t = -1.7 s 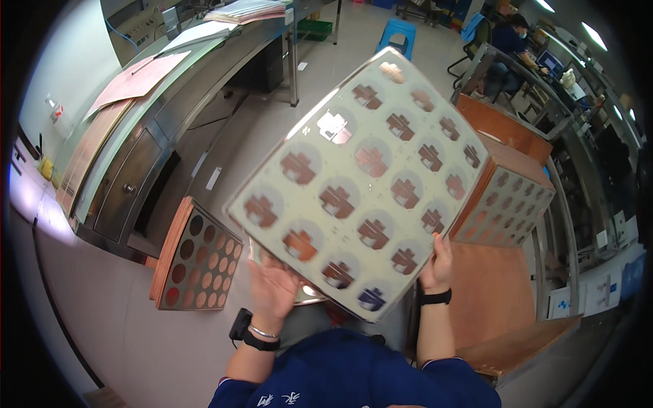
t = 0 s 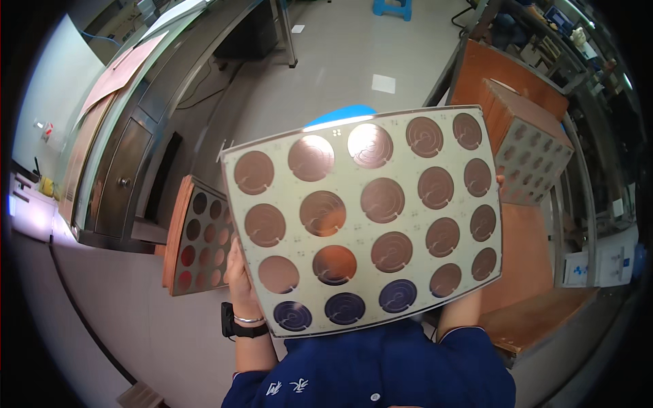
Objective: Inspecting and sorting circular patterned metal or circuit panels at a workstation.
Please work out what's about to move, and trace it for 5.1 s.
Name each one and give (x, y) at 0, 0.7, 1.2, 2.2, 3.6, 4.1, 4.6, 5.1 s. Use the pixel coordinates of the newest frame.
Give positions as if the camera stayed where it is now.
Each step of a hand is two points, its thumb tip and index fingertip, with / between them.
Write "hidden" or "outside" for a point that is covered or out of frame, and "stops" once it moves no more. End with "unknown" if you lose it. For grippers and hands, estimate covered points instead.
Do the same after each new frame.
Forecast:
green panel with copper circles: (367, 222) (344, 192) (354, 174) (499, 133) (531, 166) stops
green panel with copper circles: (317, 268) (317, 268) (317, 268) (317, 268) (356, 196) (345, 196) (335, 199) (345, 191)
left hand: (237, 243)/(250, 224) (243, 229)/(248, 211) (229, 235)/(230, 218) (320, 229)/(327, 208) (277, 228)/(283, 219) (247, 232)/(246, 223) (247, 227)/(248, 216) (231, 233)/(235, 219)
right hand: (475, 200)/(477, 188) (493, 212)/(483, 195) (471, 223)/(469, 201) (512, 235)/(520, 216) (480, 179)/(491, 168) (431, 191)/(433, 174) (425, 193)/(427, 175) (471, 179)/(463, 168)

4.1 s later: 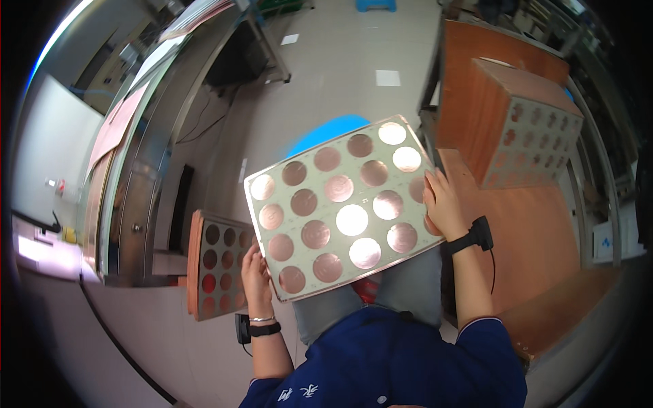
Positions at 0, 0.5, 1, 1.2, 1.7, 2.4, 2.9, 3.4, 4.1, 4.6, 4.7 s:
green panel with copper circles: (342, 209) (330, 215) (332, 209) (341, 230) (291, 178) (307, 211) (321, 197) (292, 169) (331, 211) (333, 211) (328, 203)
left hand: (256, 255)/(255, 246) (252, 252)/(253, 241) (236, 260)/(238, 247) (228, 266)/(237, 246) (276, 255)/(279, 234) (251, 263)/(259, 247) (253, 265)/(262, 246) (221, 241)/(220, 227) (241, 233)/(248, 213) (246, 237)/(251, 218) (247, 240)/(250, 220)
right hand: (431, 189)/(431, 171) (426, 193)/(425, 173) (469, 172)/(461, 160) (476, 181)/(462, 175) (425, 207)/(413, 190) (452, 213)/(435, 207) (457, 168)/(440, 168) (485, 153)/(476, 140) (457, 160)/(441, 140) (449, 171)/(441, 154) (448, 175)/(442, 158)

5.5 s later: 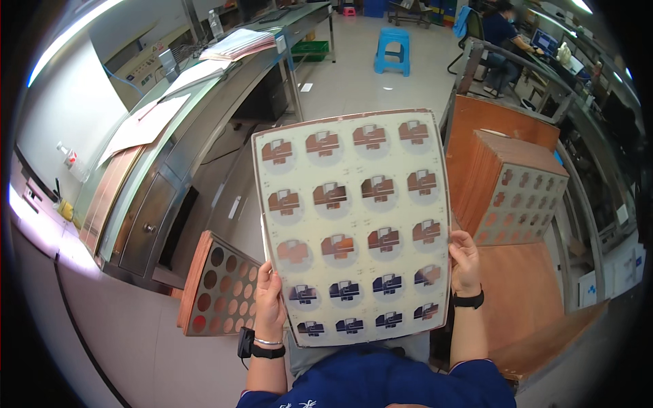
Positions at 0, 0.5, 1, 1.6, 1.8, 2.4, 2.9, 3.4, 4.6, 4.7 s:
green panel with copper circles: (357, 230) (401, 224) (544, 226) (523, 245) (531, 208) (527, 203) (522, 208) stops
green panel with copper circles: (357, 253) (357, 253) (357, 253) (357, 253) (357, 253) (353, 255) (345, 254) (346, 253) (318, 197) (317, 200)
left hand: (275, 275)/(276, 260) (273, 260)/(278, 242) (286, 264)/(294, 253) (290, 264)/(296, 254) (285, 266)/(292, 256) (255, 277)/(257, 269) (262, 284)/(266, 277) (263, 279)/(263, 269) (275, 286)/(279, 257) (281, 281)/(277, 256)
right hand: (454, 245)/(453, 228) (453, 273)/(441, 255) (547, 280)/(552, 268) (541, 245)/(545, 247) (496, 204)/(518, 203) (479, 215)/(495, 204) (425, 253)/(427, 236) (426, 251)/(429, 233) (429, 245)/(424, 229) (429, 254)/(418, 236)

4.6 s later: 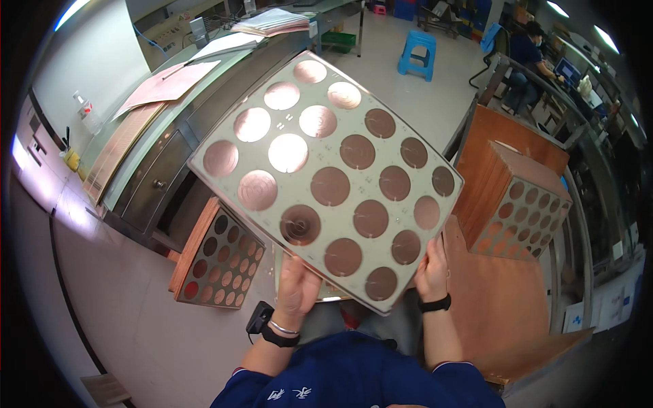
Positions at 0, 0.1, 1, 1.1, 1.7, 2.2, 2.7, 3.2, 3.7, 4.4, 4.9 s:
green panel with copper circles: (333, 178) (332, 181) (377, 188) (381, 185) (355, 236) (371, 263) (355, 248) (350, 185) (350, 186) (357, 213) (360, 220)
left hand: (283, 256)/(290, 228) (289, 252)/(287, 227) (271, 256)/(292, 239) (281, 255)/(296, 240) (245, 258)/(250, 247) (250, 255)/(249, 247) (249, 246)/(260, 234) (309, 265)/(313, 241) (295, 267)/(300, 247) (290, 265)/(292, 246) (290, 261)/(295, 245)
right hand: (435, 240)/(432, 224) (435, 247)/(426, 229) (448, 238)/(442, 219) (442, 244)/(438, 223) (484, 240)/(472, 226) (489, 232)/(487, 213) (460, 245)/(451, 250) (428, 264)/(426, 239) (419, 292)/(413, 263) (417, 291)/(409, 266) (414, 284)/(405, 266)

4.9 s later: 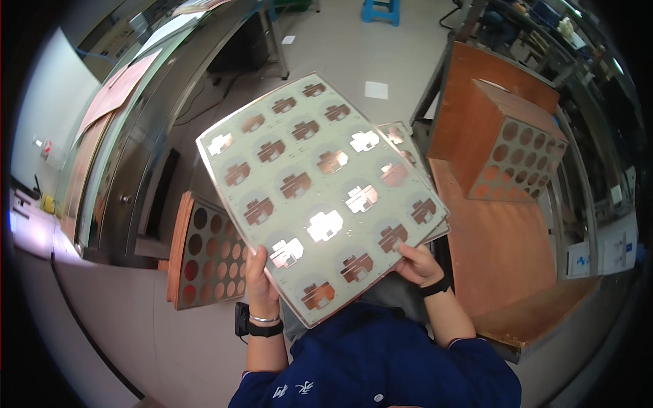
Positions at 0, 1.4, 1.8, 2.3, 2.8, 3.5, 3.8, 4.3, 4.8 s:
green panel with copper circles: (318, 194) (524, 190) (517, 161) stops
green panel with copper circles: (402, 145) (402, 145) (351, 198) (332, 200) (327, 203) (351, 207) (327, 173) (306, 186) (302, 183)
left hand: (261, 247)/(265, 227) (259, 237)/(260, 218) (236, 243)/(236, 232) (246, 249)/(247, 239) (244, 247)/(243, 239) (226, 236)/(235, 221) (201, 239)/(220, 209) (244, 232)/(247, 211) (238, 237)/(244, 218)
right hand: (399, 248)/(387, 228) (482, 196)/(491, 192) (429, 195)/(426, 183) (413, 210)/(416, 191) (416, 207)/(418, 189) (465, 215)/(454, 202) (443, 209)/(433, 194) (458, 203)/(443, 187) (451, 204)/(435, 194)

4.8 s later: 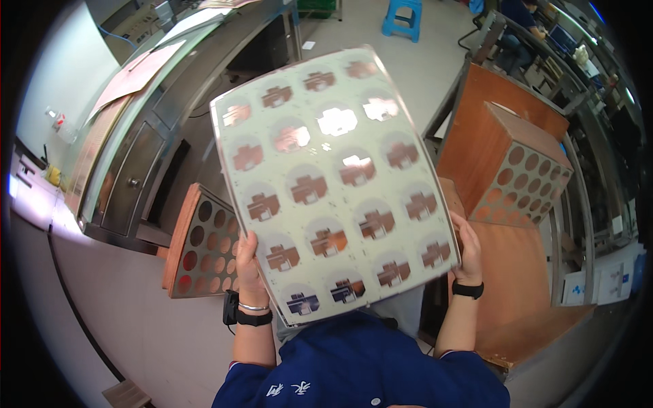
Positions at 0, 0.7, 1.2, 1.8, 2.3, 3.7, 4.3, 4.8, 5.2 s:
green panel with copper circles: (333, 184) (359, 180) (380, 219) (369, 200) (371, 201) (360, 213) (357, 204) (348, 200) (364, 234)
left hand: (252, 232)/(260, 214) (246, 212)/(254, 199) (266, 211)/(263, 200) (263, 213)/(268, 191) (262, 217)/(269, 195) (242, 242)/(252, 240) (240, 243)/(247, 244) (218, 246)/(228, 243) (241, 233)/(227, 214)
right hand: (464, 222)/(449, 211) (470, 194)/(454, 184) (508, 187)/(484, 169) (466, 186)/(460, 168) (464, 188)/(449, 180) (485, 223)/(471, 213) (473, 227)/(462, 218) (477, 220)/(476, 206) (478, 213)/(482, 199)

